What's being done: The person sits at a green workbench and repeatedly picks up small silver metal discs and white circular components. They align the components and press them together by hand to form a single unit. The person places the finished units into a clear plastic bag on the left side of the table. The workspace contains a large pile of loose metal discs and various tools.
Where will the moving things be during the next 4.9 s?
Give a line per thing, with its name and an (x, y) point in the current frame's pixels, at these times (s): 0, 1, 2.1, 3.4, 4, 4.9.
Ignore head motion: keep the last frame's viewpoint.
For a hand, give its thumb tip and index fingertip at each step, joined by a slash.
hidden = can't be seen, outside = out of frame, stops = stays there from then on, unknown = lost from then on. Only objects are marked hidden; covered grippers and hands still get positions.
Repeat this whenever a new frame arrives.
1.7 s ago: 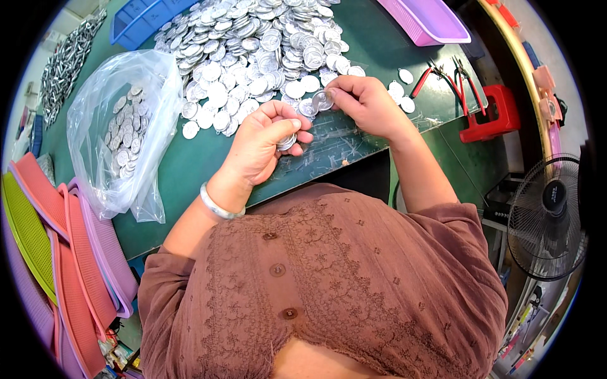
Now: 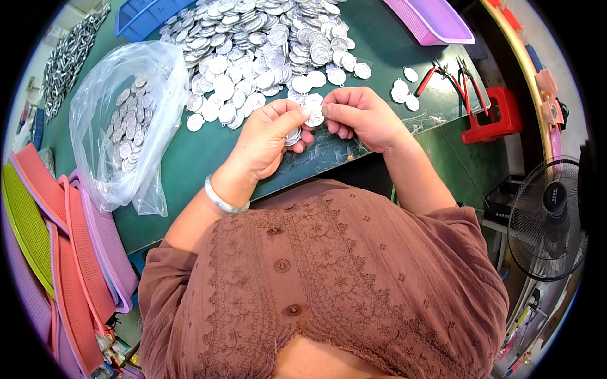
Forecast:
stack of silver discs: (293, 136) (290, 136) (275, 122) (283, 126) stops
silver disc: (314, 114) (309, 112) (277, 116) hidden hidden hidden
silver disc: (314, 100) hidden (310, 109) (301, 106) (304, 109) hidden
silver disc: (317, 79) (317, 79) (317, 79) (317, 79) (304, 90) (315, 94)
left hand: (305, 111)/(306, 116) (300, 109)/(305, 110) (276, 102)/(277, 97) (290, 102)/(295, 100) (290, 103)/(300, 102) (285, 101)/(293, 95)
right hand: (326, 107)/(322, 117) (324, 107)/(316, 97) (318, 114)/(321, 106) (321, 91)/(316, 75) (313, 100)/(309, 84) (325, 90)/(325, 88)

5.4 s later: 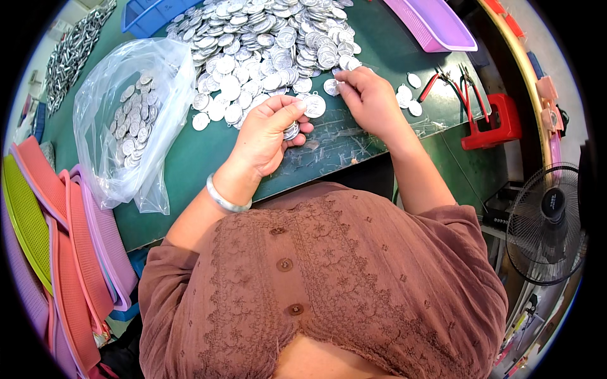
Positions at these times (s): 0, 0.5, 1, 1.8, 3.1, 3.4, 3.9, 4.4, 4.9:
silver disc: (314, 106) (304, 112) (304, 110) (299, 107) hidden hidden hidden hidden hidden
silver disc: (332, 87) (333, 104) stops
silver disc: hidden (337, 93) (336, 92) (332, 94) (310, 108) stops
left hand: (299, 104)/(301, 106) (289, 104)/(293, 102) (285, 99)/(292, 99) (296, 104)/(302, 96) (303, 108)/(310, 109) stops
right hand: (341, 87)/(340, 78) (340, 110)/(341, 92) (338, 104)/(344, 93) (343, 88)/(338, 93) (333, 98)/(330, 93) (338, 111)/(337, 94) (338, 112)/(336, 98) (326, 107)/(324, 106) (326, 113)/(328, 108)

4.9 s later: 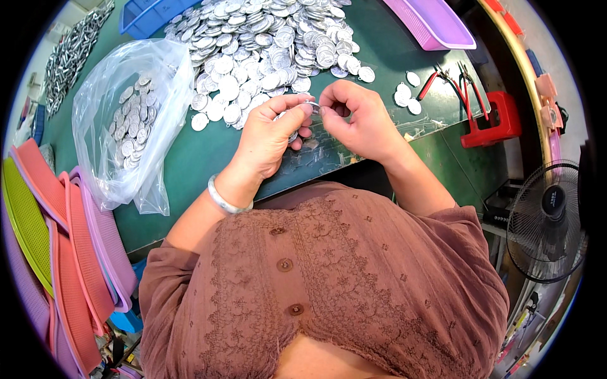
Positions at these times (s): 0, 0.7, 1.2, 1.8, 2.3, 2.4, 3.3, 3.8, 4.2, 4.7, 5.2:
stack of silver discs: (293, 136) (295, 137) (297, 135) (298, 136) (114, 104) hidden hidden hidden hidden hidden hidden
silver disc: (333, 103) (333, 103) (333, 103) (333, 103) (333, 103) (333, 103) (290, 123) (272, 113) (243, 113) (248, 116) (254, 121)
silver disc: (312, 104) (313, 107) (325, 109) (415, 107) stops
silver disc: hidden hidden hidden (303, 100) (303, 100) (303, 100) (303, 100) (304, 100) (308, 100) (308, 97) (287, 112)
left hand: (306, 107)/(312, 102) (310, 112)/(317, 102) (305, 115)/(313, 104) (307, 123)/(318, 108) (123, 95)/(124, 79) (118, 102)/(115, 89) (290, 118)/(298, 114) (262, 98)/(285, 99) (233, 85)/(264, 98) (216, 78)/(288, 84) (231, 81)/(296, 91)
right hand: (325, 112)/(328, 107) (327, 114)/(331, 108) (344, 113)/(347, 109) (421, 104)/(421, 101) (358, 107)/(359, 95) (352, 109)/(353, 95) (312, 109)/(311, 106) (309, 106)/(319, 96) (314, 108)/(322, 101) (321, 105)/(322, 101) (309, 118)/(302, 111)

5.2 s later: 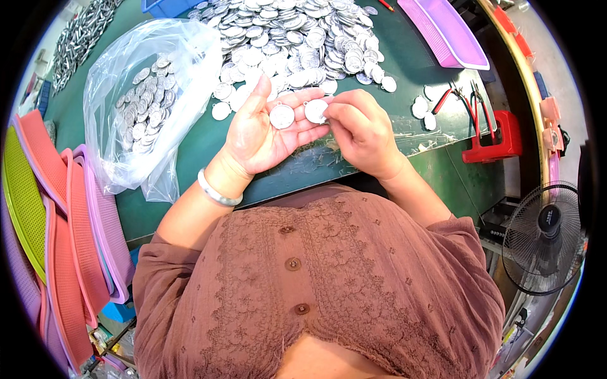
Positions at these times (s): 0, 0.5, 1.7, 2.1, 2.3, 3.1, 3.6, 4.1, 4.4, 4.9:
silver disc: (282, 117) (281, 118) (293, 134) hidden hidden hidden hidden hidden hidden hidden
silver disc: (389, 84) (389, 84) (373, 94) (330, 120) (331, 122) (323, 119) (324, 118) (319, 127) (318, 130) (316, 134)
silver disc: hidden hidden hidden hidden (378, 79) (344, 117) hidden hidden hidden hidden
left hand: (262, 73)/(325, 92) (270, 77)/(325, 95) (310, 110)/(324, 111) (322, 119)/(326, 123) (323, 119)/(325, 121) (316, 120)/(315, 118) (318, 119)/(318, 117) (317, 117)/(319, 118) (317, 119)/(317, 122) (313, 123)/(316, 125)
right hand: (335, 119)/(332, 112) (329, 116)/(325, 105) (383, 95)/(377, 94) (366, 89)/(367, 84) (377, 86)/(382, 75) (351, 113)/(345, 104) (338, 122)/(332, 118) (328, 126)/(328, 129) (328, 130)/(328, 132) (326, 132)/(325, 135)

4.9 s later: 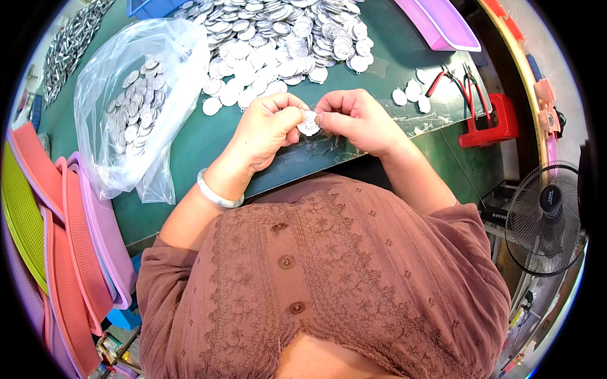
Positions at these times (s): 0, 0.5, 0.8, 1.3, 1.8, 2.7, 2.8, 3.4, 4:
silver disc: (308, 122) (310, 116) (309, 112) (313, 102) (313, 103) (308, 96) (308, 95) (306, 98) (302, 109)
left hand: (305, 111)/(308, 114) (301, 102)/(303, 108) (302, 100)/(304, 104) (306, 101)/(309, 99) (307, 103)/(310, 102) (297, 99)/(303, 107) (296, 99)/(303, 107) (293, 98)/(298, 108) (292, 103)/(295, 103)
right hand: (318, 119)/(318, 123) (323, 109)/(320, 115) (319, 110)/(321, 114) (325, 110)/(330, 109) (323, 112)/(329, 110) (326, 96)/(321, 97) (325, 97)/(320, 96) (324, 107)/(323, 91) (343, 111)/(341, 99)

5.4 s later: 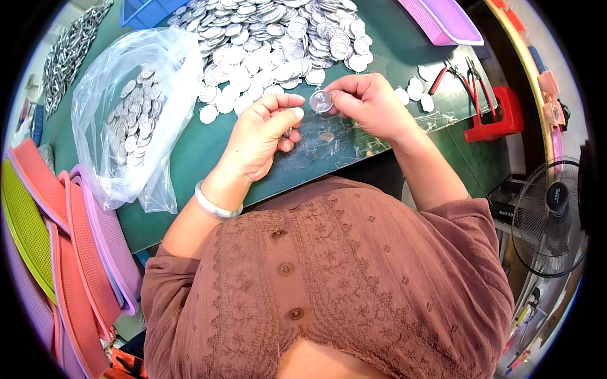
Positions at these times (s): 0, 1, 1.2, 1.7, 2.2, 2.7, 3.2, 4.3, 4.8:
silver disc: (321, 101) (300, 108) (289, 111) (279, 130) hidden hidden hidden hidden hidden
silver disc: (315, 77) (315, 87) (315, 86) (302, 99) (297, 103) (280, 108) hidden hidden hidden
silver disc: hidden hidden hidden hidden hidden hidden (290, 73) (293, 94) (266, 102)
silver disc: hidden hidden hidden hidden hidden (292, 84) (295, 99) stops
left hand: (300, 112)/(302, 106) (289, 106)/(293, 106) (278, 105)/(281, 102) (289, 104)/(294, 106) (289, 105)/(292, 102) (286, 107)/(287, 100) (281, 100)/(282, 94) (282, 96)/(284, 93) (262, 89)/(267, 89)
right hand: (333, 97)/(325, 98) (329, 99)/(326, 82) (324, 96)/(324, 77) (317, 106)/(322, 101) (313, 85)/(306, 67) (300, 85)/(294, 71) (300, 73)/(300, 69) (307, 86)/(304, 89) (308, 103)/(305, 87)

